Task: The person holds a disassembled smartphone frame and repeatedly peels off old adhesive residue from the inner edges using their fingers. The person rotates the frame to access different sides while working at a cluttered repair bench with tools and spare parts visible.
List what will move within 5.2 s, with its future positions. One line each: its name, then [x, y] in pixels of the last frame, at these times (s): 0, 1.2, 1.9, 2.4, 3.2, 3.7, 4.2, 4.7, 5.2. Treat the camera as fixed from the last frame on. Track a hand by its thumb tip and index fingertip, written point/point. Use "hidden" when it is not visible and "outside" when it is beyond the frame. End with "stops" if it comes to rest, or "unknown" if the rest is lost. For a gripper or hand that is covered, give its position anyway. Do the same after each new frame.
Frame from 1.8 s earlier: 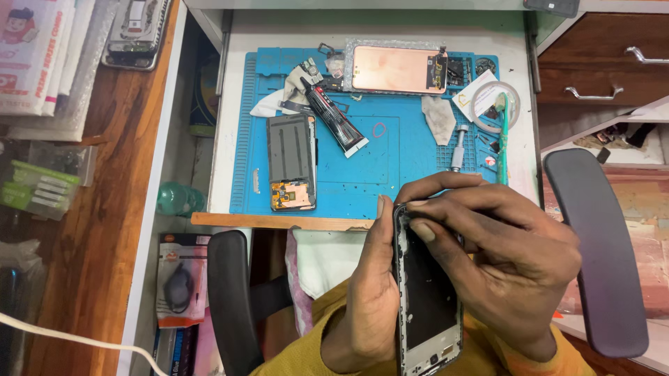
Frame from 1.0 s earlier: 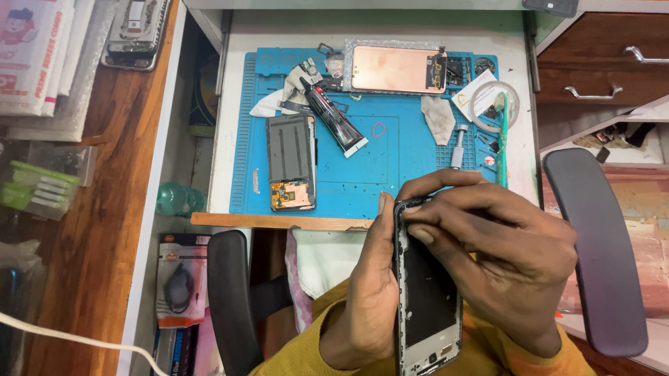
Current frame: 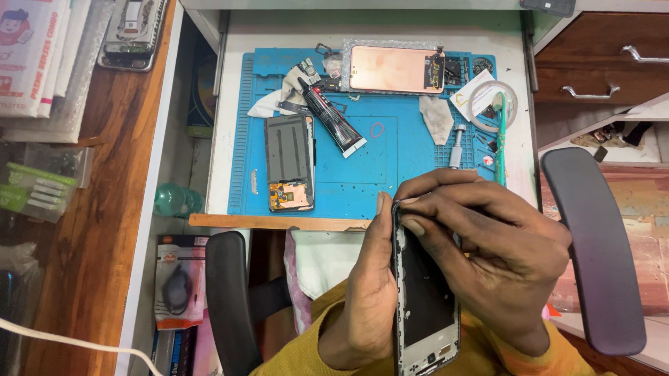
small black scraper blade: hidden hidden hidden [413, 208] [404, 200] stops
left hand: [376, 213]/[432, 193] [377, 208]/[438, 196] [373, 202]/[444, 199] [380, 185]/[458, 179] [374, 181]/[451, 173] [378, 189]/[450, 172] [376, 190]/[446, 176] [380, 195]/[442, 192] [379, 189]/[435, 196]
right hand: [408, 213]/[417, 194] [406, 225]/[409, 205] [400, 236]/[398, 219] [429, 211]/[430, 180] [413, 228]/[410, 202] [414, 205]/[412, 181] [403, 217]/[402, 193] [411, 206]/[410, 181] [412, 206]/[409, 183]

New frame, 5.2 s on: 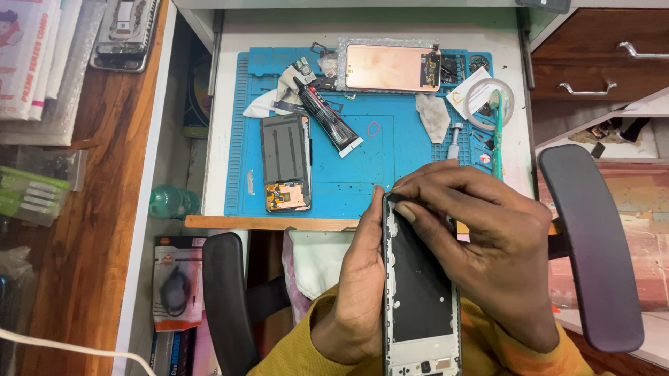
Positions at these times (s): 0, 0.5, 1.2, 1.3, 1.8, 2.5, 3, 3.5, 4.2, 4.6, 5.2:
disassembled smartphone frame: [421, 287] [422, 288] [420, 289] [421, 289] [421, 289] [421, 289] [419, 289] [411, 284] [412, 284] [407, 280] [407, 278]
left hand: [375, 188]/[431, 193] [373, 195]/[431, 197] [372, 194]/[436, 186] [374, 195]/[441, 193] [373, 199]/[440, 191] [373, 194]/[432, 190] [372, 187]/[438, 184] [353, 177]/[424, 170] [359, 181]/[410, 196] [348, 175]/[401, 187] [352, 179]/[407, 181]
right hand: [408, 205]/[405, 182] [406, 205]/[407, 182] [403, 214]/[401, 197] [408, 208]/[407, 186] [401, 219]/[400, 199] [406, 207]/[408, 187] [401, 211]/[400, 193] [396, 253]/[394, 231] [397, 242]/[390, 218] [391, 247]/[389, 227] [397, 236]/[396, 212]

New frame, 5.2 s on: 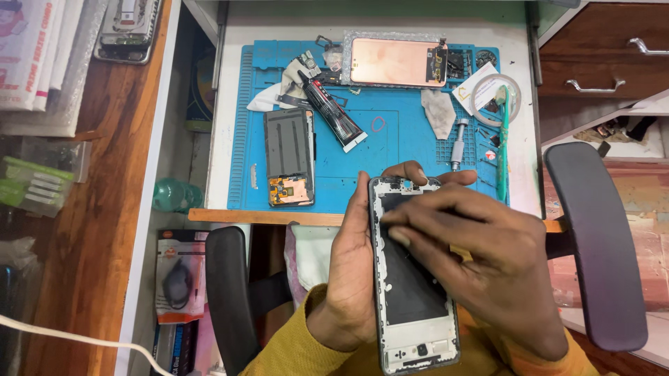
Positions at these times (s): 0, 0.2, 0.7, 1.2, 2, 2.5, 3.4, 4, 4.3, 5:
disassembled smartphone frame: [413, 276] [412, 274] [402, 267] [400, 262] [397, 218] [401, 178] [413, 193] [406, 194] [408, 193] [402, 195]
left hand: [358, 175]/[415, 177] [356, 177]/[415, 172] [341, 169]/[395, 175] [344, 166]/[391, 176] [340, 125]/[390, 137] [336, 81]/[389, 90] [347, 77]/[419, 97] [340, 82]/[408, 107] [340, 81]/[404, 110] [336, 92]/[390, 111]
right hand: [403, 233]/[402, 208] [397, 232]/[396, 207] [387, 256]/[383, 234] [392, 279]/[381, 260] [387, 261]/[384, 239] [406, 236]/[400, 211] [405, 188]/[406, 158] [386, 195]/[391, 165] [388, 192]/[392, 163] [382, 208]/[381, 189]

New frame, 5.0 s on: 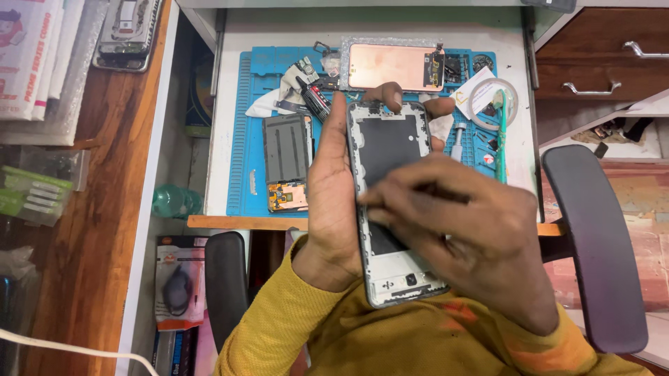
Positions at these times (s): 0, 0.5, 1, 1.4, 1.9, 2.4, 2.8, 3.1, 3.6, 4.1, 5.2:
disassembled smartphone frame: [397, 198] [382, 192] [366, 175] [360, 170] [371, 177] [380, 178] [392, 190] [392, 193] [457, 143] [439, 186] [450, 188]
small black scraper blade: hidden hidden hidden hidden hidden hidden hidden hidden [510, 188] hidden [387, 211]
left hand: [330, 96]/[383, 115] [317, 90]/[367, 113] [303, 88]/[345, 93] [300, 86]/[342, 91] [313, 90]/[353, 96] [318, 86]/[366, 94] [331, 96]/[385, 106] [330, 87]/[397, 97] [430, 187]/[391, 89] [466, 269]/[381, 125] [476, 277]/[424, 177]
right hand: [377, 211]/[375, 193] [374, 244]/[363, 225] [377, 245]/[366, 219] [379, 246]/[363, 218] [410, 264]/[376, 251] [512, 195]/[494, 204] [531, 178]/[524, 182] [450, 216]/[440, 209] [489, 188]/[464, 181] [477, 237]/[450, 226] [412, 226]/[409, 185]

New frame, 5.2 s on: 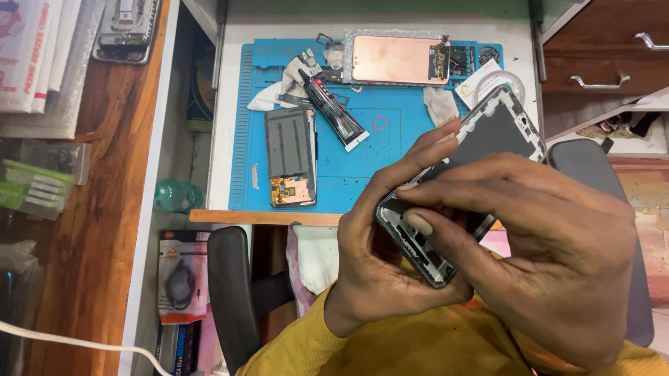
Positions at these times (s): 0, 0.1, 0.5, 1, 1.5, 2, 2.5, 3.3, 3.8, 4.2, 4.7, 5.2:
disassembled smartphone frame: [462, 183] [463, 185] [465, 187] [466, 178] [469, 182] [474, 204] [467, 214] [476, 221] [476, 214] [438, 202] [433, 204] [439, 227]
small black scraper blade: [397, 206] [396, 209] [399, 210] hidden hidden hidden hidden hidden hidden hidden hidden [389, 192]
left hand: [487, 274]/[435, 171] [485, 276]/[434, 176] [483, 279]/[442, 181] [484, 266]/[446, 171] [489, 259]/[448, 166] [477, 275]/[454, 150] [480, 274]/[443, 157] [477, 284]/[462, 190] [471, 279]/[459, 189] [435, 253]/[431, 175] [436, 246]/[423, 153] [446, 266]/[431, 165]
right hand: [423, 221]/[421, 180] [422, 219]/[419, 179] [425, 219]/[423, 182] [415, 235]/[413, 204] [427, 212]/[434, 187] [423, 233]/[419, 203] [419, 230]/[417, 201] [441, 263]/[435, 240] [457, 277]/[437, 253] [428, 245]/[403, 225] [408, 196]/[402, 177] [405, 201]/[407, 174]

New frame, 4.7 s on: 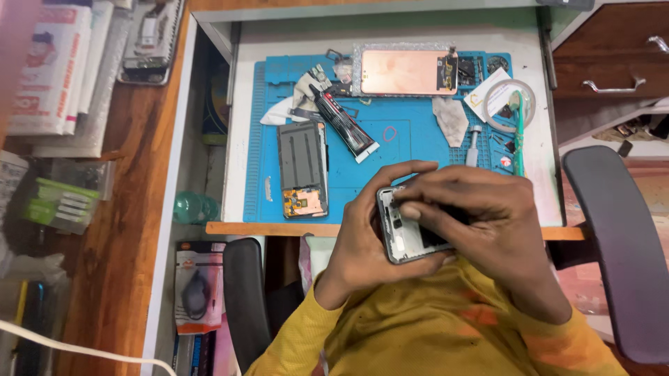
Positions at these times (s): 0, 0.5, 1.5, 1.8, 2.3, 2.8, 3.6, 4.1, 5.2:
disassembled smartphone frame: [439, 219] [444, 242] [444, 240] [441, 237] [438, 232] [438, 239] [441, 237] [436, 248] [425, 265]
left hand: [443, 261]/[428, 170] [452, 281]/[435, 182] [441, 293]/[430, 207] [440, 290]/[426, 207] [440, 279]/[423, 204] [446, 283]/[433, 195] [439, 282]/[432, 189] [429, 301]/[429, 190] [354, 250]/[393, 188]
right hand: [414, 211]/[407, 194] [410, 217]/[411, 192] [410, 279]/[409, 270] [403, 277]/[396, 261] [405, 261]/[399, 243] [417, 220]/[420, 192] [394, 221]/[403, 193] [404, 291]/[402, 284] [398, 228]/[408, 201]

